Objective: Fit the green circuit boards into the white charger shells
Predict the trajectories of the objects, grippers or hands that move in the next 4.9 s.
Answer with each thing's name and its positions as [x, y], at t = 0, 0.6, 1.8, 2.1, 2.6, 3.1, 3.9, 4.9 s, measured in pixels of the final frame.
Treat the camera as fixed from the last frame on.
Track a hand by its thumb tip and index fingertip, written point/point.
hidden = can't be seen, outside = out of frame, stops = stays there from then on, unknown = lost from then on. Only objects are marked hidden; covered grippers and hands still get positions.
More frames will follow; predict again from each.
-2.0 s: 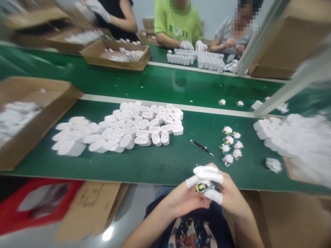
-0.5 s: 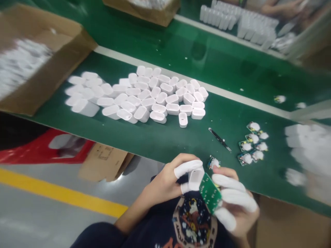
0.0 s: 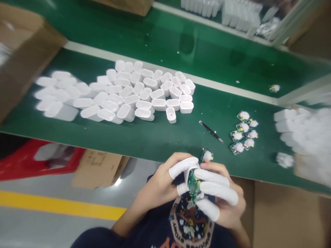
green circuit board: [194, 186] [198, 177] [200, 185] [203, 186] [198, 185] [196, 179] [204, 176] [205, 176]
white charger shell: [190, 176] [200, 175] [202, 179] [199, 176] [200, 176] [201, 176] [211, 178] [210, 178]
left hand: [192, 177]/[199, 161] [196, 176]/[200, 157] [197, 181]/[204, 163] [194, 178]/[201, 163] [196, 181]/[202, 163] [197, 178]/[203, 163] [199, 178]/[209, 165] [203, 179]/[211, 163]
right hand: [194, 196]/[197, 186] [196, 180]/[198, 172] [198, 195]/[205, 183] [203, 197]/[208, 181] [198, 193]/[202, 178] [196, 185]/[198, 173] [196, 183]/[201, 159] [204, 180]/[203, 158]

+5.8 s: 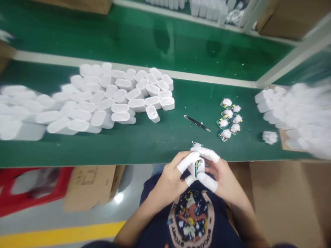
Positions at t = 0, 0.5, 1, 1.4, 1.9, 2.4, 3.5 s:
green circuit board: [199, 167] [201, 171] [185, 160] [193, 157] [215, 171] [216, 180] [208, 187]
white charger shell: [197, 167] [199, 171] [185, 162] [192, 158] [215, 172] [216, 181] [208, 188]
black tweezers: [198, 123] [198, 123] [197, 121] [243, 129] [304, 204] [275, 187] [312, 227]
left hand: [194, 169]/[200, 155] [194, 169]/[202, 159] [196, 164]/[190, 157] [203, 159]/[199, 148] [221, 174]/[226, 167] [224, 184]/[225, 175] [217, 195]/[216, 175]
right hand: [193, 177]/[191, 152] [195, 177]/[191, 156] [201, 132]/[195, 127] [228, 131]/[221, 124] [259, 179]/[266, 176] [244, 172]/[243, 173] [264, 197]/[260, 191]

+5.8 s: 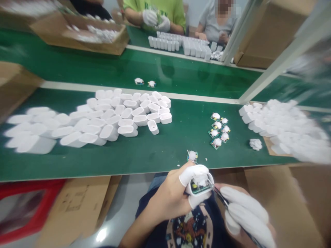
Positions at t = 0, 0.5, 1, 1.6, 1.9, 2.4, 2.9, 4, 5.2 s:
green circuit board: [200, 184] [200, 182] [194, 181] [172, 155] [174, 145] [183, 143] [214, 90] [225, 87] hidden
white charger shell: [200, 185] [199, 183] [195, 179] [170, 155] [176, 147] [183, 145] [211, 81] [226, 82] [226, 82]
black tweezers: [235, 216] [238, 214] [261, 199] [191, 135] [188, 133] stops
white charger shell: [153, 127] [153, 127] [153, 127] [153, 127] [153, 127] [153, 127] [156, 127] [170, 140] [195, 157]
green circuit board: [152, 83] [152, 83] [152, 83] [152, 83] [152, 83] [152, 83] [152, 83] [192, 60] [209, 156]
left hand: [209, 186]/[209, 176] [209, 187]/[209, 176] [205, 187]/[203, 178] [189, 161]/[180, 142] [189, 153]/[179, 136] [188, 152]/[190, 141] [154, 132]/[156, 127] [170, 142]/[168, 130] [199, 167]/[199, 143]
right hand: [216, 218]/[216, 208] [220, 210]/[223, 201] [242, 179]/[241, 174] [191, 136]/[187, 135] [183, 145]/[183, 142] [179, 153]/[187, 153] [215, 94]/[218, 92] [202, 87]/[203, 90] [210, 145]/[206, 136]

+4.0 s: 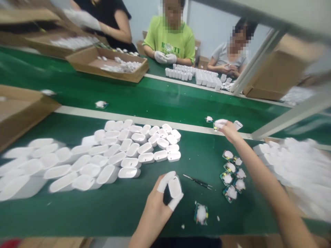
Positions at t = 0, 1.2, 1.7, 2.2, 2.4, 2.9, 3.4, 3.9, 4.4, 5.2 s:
white charger shell: [174, 187] [209, 241] outside [200, 245] outside outside [184, 241] outside outside outside
green circuit board: [217, 127] [226, 234] outside [218, 246] [219, 233] [213, 238] [200, 228] [205, 243] outside outside
left hand: [175, 189]/[174, 173] outside/[216, 219] outside/[208, 221] outside/[203, 218] outside/[216, 244] outside/[202, 228] outside/[192, 217] outside/[205, 232] outside/[196, 224] outside/[197, 222]
right hand: [213, 122]/[214, 123] [234, 235]/[227, 217] outside unknown

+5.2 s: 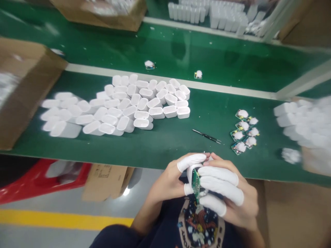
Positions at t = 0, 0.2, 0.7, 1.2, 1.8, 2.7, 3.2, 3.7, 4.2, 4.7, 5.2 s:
white charger shell: [193, 176] [193, 175] [197, 175] [201, 179] [198, 179] [197, 182] [198, 181] [194, 176] [193, 177] [198, 177] [205, 180]
green circuit board: [197, 185] [196, 182] [198, 177] [204, 181] [200, 182] [198, 185] [203, 190] [199, 187] [195, 184] [199, 178] [207, 179]
left hand: [205, 189]/[207, 158] [205, 191]/[206, 159] [206, 189]/[207, 160] [205, 183]/[213, 165] [208, 195]/[210, 164] [208, 199]/[211, 166] [208, 199]/[213, 167] [203, 188]/[206, 162] [203, 193]/[206, 163] [204, 187]/[210, 162] [205, 182]/[217, 164]
right hand: [199, 197]/[193, 181] [198, 192]/[195, 179] [194, 186]/[197, 162] [197, 189]/[202, 156] [203, 190]/[203, 175] [197, 200]/[200, 181] [196, 200]/[204, 177] unknown

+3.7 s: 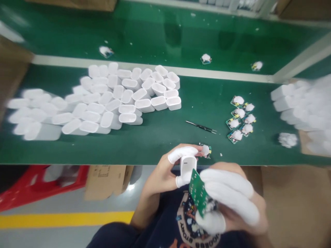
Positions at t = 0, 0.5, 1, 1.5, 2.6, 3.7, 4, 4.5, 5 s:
white charger shell: [188, 169] [186, 170] [193, 169] [200, 172] [206, 175] [209, 175] [206, 170] [203, 126] [248, 62]
green circuit board: [192, 180] [188, 177] [193, 171] [202, 171] [208, 176] [210, 174] [208, 169] [206, 126] [250, 60]
left hand: [199, 180]/[200, 153] [198, 186]/[200, 154] [200, 178]/[205, 153] [201, 174]/[212, 155] [215, 186]/[221, 158] [214, 182]/[221, 160] [209, 175]/[217, 155] [199, 139]/[201, 111] [140, 127]/[139, 120]

